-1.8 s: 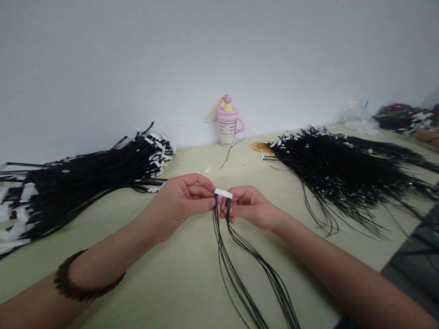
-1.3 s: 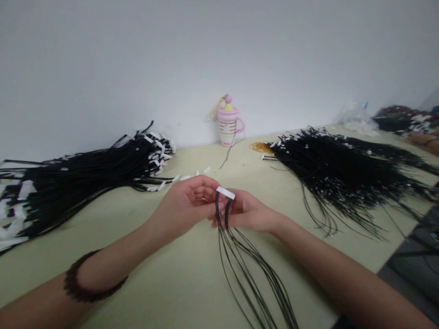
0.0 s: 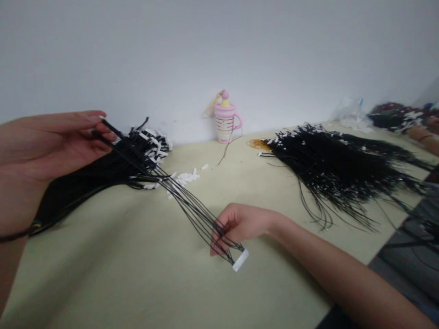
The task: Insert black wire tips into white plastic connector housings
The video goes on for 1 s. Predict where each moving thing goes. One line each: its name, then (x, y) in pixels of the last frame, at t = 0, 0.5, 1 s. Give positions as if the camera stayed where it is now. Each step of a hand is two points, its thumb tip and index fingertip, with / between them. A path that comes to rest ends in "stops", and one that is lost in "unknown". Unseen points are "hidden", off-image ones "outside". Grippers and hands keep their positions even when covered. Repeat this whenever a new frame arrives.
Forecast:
black wire harness with white connectors: (173, 192) (168, 199) (145, 182)
right hand: (219, 254)/(215, 251) (215, 260)/(216, 255) (204, 225)/(209, 228)

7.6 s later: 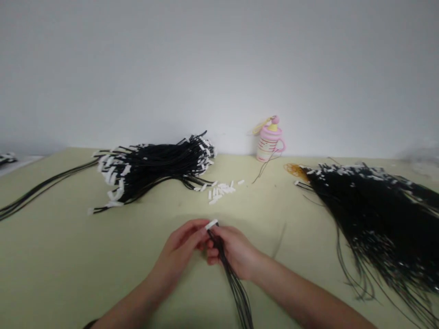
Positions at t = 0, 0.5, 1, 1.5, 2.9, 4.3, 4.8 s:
black wire harness with white connector: (233, 281) (233, 267) (229, 290) (228, 281) (274, 315) outside outside
small white plastic connector housing: hidden hidden hidden (234, 191) (266, 223) (301, 283) (305, 285)
left hand: (210, 228)/(213, 227) (198, 217)/(203, 223) (214, 231)/(213, 246) (215, 237)/(214, 236) (260, 237)/(263, 239) (296, 285)/(300, 293) (295, 288)/(302, 299)
right hand: (209, 225)/(207, 238) (236, 291)/(233, 292) outside (232, 195)/(232, 188) (264, 208)/(262, 213) (311, 287)/(304, 284) (313, 286)/(308, 280)

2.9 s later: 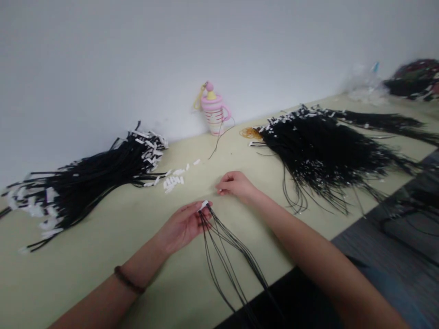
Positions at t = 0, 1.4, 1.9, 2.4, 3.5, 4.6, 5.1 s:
black wire harness with white connector: (226, 256) (234, 258) (237, 268) (240, 271) (237, 274) (234, 266) (223, 275)
small white plastic connector housing: (220, 190) (239, 224) (246, 224) (246, 229) (243, 232) (230, 218) (230, 226)
left hand: (207, 204)/(213, 204) (232, 227)/(239, 231) (234, 230)/(240, 236) (237, 233)/(244, 244) (237, 234)/(238, 245) (226, 221)/(229, 227) (227, 225)/(225, 240)
right hand: (214, 178)/(215, 183) (244, 224)/(243, 224) (251, 222)/(248, 219) (252, 226)/(247, 224) (236, 244)/(232, 256) unknown

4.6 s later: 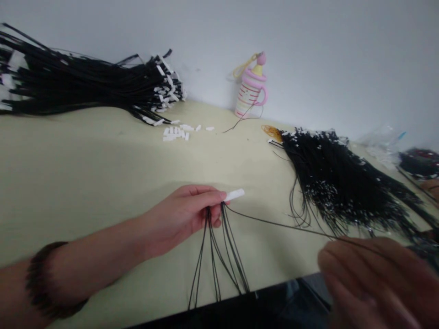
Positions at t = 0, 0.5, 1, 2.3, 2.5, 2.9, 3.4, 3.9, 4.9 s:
black wire harness with white connector: (218, 251) (201, 258) (199, 256) (199, 257) (199, 257) (198, 257) (198, 257) (196, 261) (196, 265)
small white plastic connector housing: (235, 195) (230, 203) (230, 203) (229, 202) (229, 202) (229, 203) (230, 203) (232, 210) (232, 215)
left hand: (228, 195)/(228, 204) (226, 201)/(217, 216) (225, 205)/(218, 217) (225, 200)/(217, 218) (226, 202)/(218, 218) (225, 201)/(216, 218) (225, 202)/(216, 219) (226, 208)/(220, 224) (229, 212)/(217, 230)

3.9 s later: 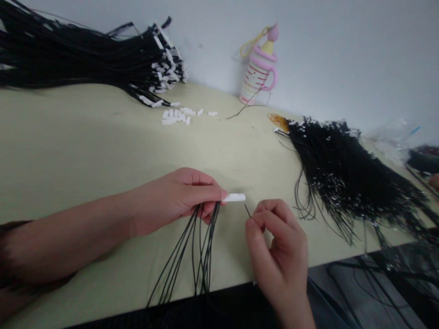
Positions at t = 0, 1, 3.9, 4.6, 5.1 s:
black wire harness with white connector: (195, 249) (195, 253) (195, 241) stops
small white plastic connector housing: (235, 197) (235, 203) (228, 183) stops
left hand: (229, 195)/(222, 212) (232, 200)/(219, 218) (222, 182)/(218, 195) (226, 182)/(216, 199) (225, 181)/(211, 200)
right hand: (253, 221)/(250, 240) (248, 222)/(238, 234) unknown

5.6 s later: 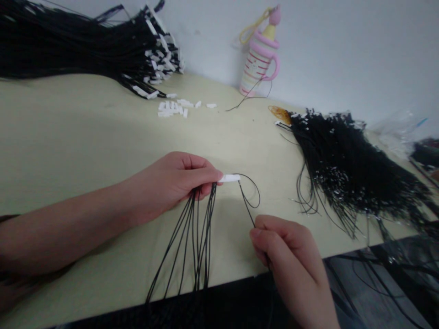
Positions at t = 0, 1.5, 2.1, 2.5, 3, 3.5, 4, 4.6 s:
black wire harness with white connector: (195, 236) (194, 237) (197, 247) (198, 248) (195, 228) (197, 247) (201, 239) (202, 239)
small white plastic connector housing: (230, 177) (231, 178) (236, 197) (237, 196) (231, 154) (238, 203) (234, 182) (235, 182)
left hand: (225, 176)/(209, 194) (225, 178)/(207, 197) (229, 196)/(213, 214) (231, 194)/(215, 211) (218, 159)/(205, 179) (232, 201)/(220, 215) (228, 182)/(213, 200) (228, 181)/(216, 199)
right hand: (254, 228)/(274, 263) (253, 224)/(270, 259) (249, 216)/(245, 229) (247, 213)/(242, 225) (248, 226)/(243, 231) (281, 202)/(288, 169) (218, 224)/(211, 230) (219, 229)/(215, 232)

